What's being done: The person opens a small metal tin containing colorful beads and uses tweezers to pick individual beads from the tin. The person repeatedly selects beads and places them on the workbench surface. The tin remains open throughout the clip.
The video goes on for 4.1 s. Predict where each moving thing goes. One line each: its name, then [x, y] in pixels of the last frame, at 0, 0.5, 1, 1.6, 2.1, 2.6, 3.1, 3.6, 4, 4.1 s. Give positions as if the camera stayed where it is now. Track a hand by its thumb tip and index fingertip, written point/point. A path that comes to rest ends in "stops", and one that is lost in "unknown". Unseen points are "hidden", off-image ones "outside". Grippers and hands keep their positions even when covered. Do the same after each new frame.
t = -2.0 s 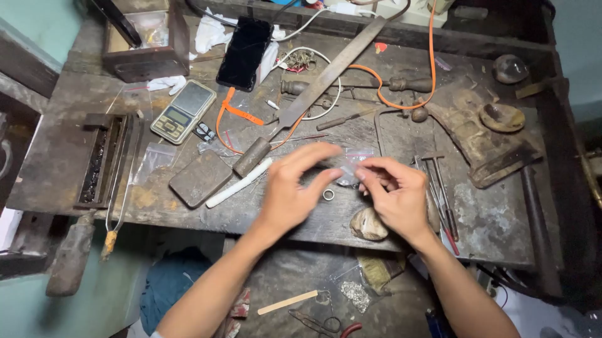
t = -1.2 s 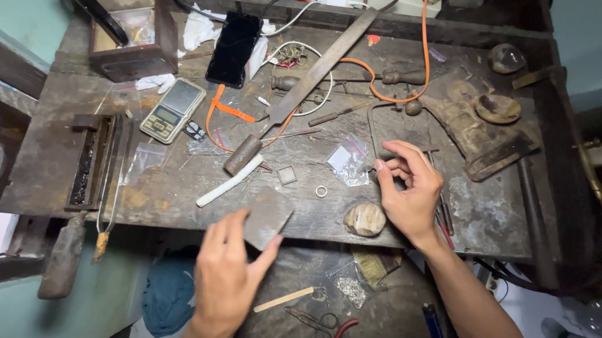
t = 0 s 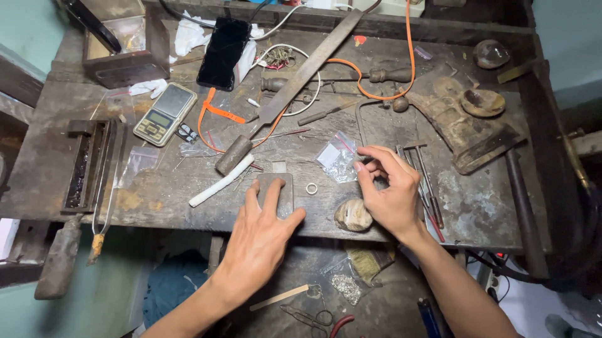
small hinged metal tin: [275, 193] [278, 189] [271, 185] [264, 174] stops
metal tweezers: [418, 191] [418, 191] [418, 191] [418, 191] [418, 191] [418, 191] [419, 170] [417, 186] [413, 179] [413, 177]
left hand: [264, 230]/[294, 216] [297, 223]/[293, 190] [250, 151]/[254, 133] [251, 174]/[241, 154] [309, 259]/[323, 246] [279, 223]/[273, 218] [276, 220]/[270, 212] [277, 222]/[249, 205] [287, 228]/[237, 176] [288, 227]/[237, 173]
right hand: [359, 165]/[358, 153] [359, 164]/[358, 152] [365, 159]/[365, 149] [378, 154]/[378, 143] [377, 157]/[371, 156] [445, 146]/[446, 127] [422, 191]/[419, 180] [419, 198]/[424, 196] [420, 191]/[421, 183] [420, 190]/[419, 181]

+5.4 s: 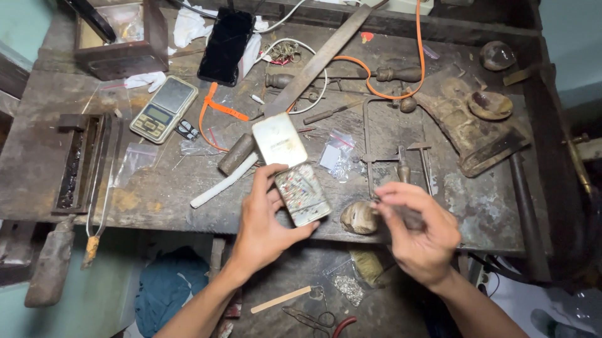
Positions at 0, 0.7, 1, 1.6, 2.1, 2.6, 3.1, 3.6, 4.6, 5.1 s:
small hinged metal tin: [293, 172] [321, 157] [319, 157] [318, 156] [318, 156] [318, 155] stops
left hand: [318, 227]/[288, 171] [360, 216]/[314, 159] [358, 216]/[312, 160] [357, 215]/[313, 158] [356, 213]/[313, 158] [356, 213]/[313, 159] [356, 216]/[315, 159] stops
right hand: [382, 207]/[383, 200] [384, 198]/[397, 197] [382, 200]/[398, 202] [376, 204]/[383, 205] [373, 207]/[384, 208] [370, 203]/[385, 202] [372, 200]/[381, 195] [372, 200]/[379, 198] stops

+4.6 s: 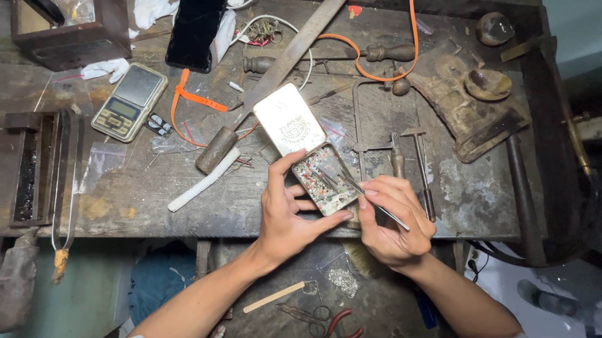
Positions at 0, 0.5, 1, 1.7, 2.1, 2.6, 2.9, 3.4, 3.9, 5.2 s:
small hinged metal tin: [308, 151] [308, 151] [309, 152] [308, 151] [309, 152] [316, 153] [318, 154] [322, 153] [308, 158] [325, 152]
metal tweezers: [374, 203] [374, 204] [369, 214] [382, 213] [376, 217] [368, 214] [369, 210] [380, 207] [382, 210] [376, 220]
left hand: [348, 217]/[303, 156] [348, 217]/[303, 156] [347, 216]/[304, 156] [348, 217]/[303, 156] [348, 218]/[304, 157] [346, 216]/[312, 156] [346, 216]/[315, 159] [348, 225]/[308, 143] [348, 229]/[306, 151] [348, 230]/[320, 156]
right hand: [362, 197]/[368, 193] [362, 198]/[368, 196] [354, 202]/[360, 200] [367, 208]/[378, 205] [357, 209]/[369, 204] [353, 206]/[364, 203] [355, 204]/[365, 201] [365, 205]/[376, 200] [368, 207]/[378, 201] [359, 213]/[368, 207]

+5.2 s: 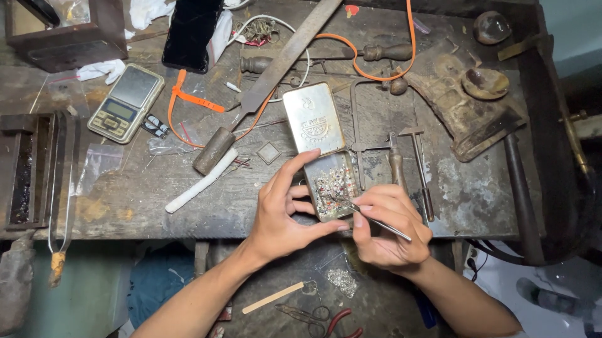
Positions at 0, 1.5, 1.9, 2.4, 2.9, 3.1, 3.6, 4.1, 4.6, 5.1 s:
metal tweezers: [374, 220] [371, 223] [366, 231] [363, 228] [355, 226] [355, 225] [353, 225] [354, 223] [358, 224] [363, 226]
right hand: [357, 213]/[366, 207] [357, 217]/[365, 211] [348, 226]/[356, 216] [346, 223]/[354, 213] [342, 226]/[345, 215] [342, 224]/[347, 213] [342, 226]/[345, 216] [343, 221]/[346, 213] [345, 225]/[351, 212] [347, 230]/[355, 215]

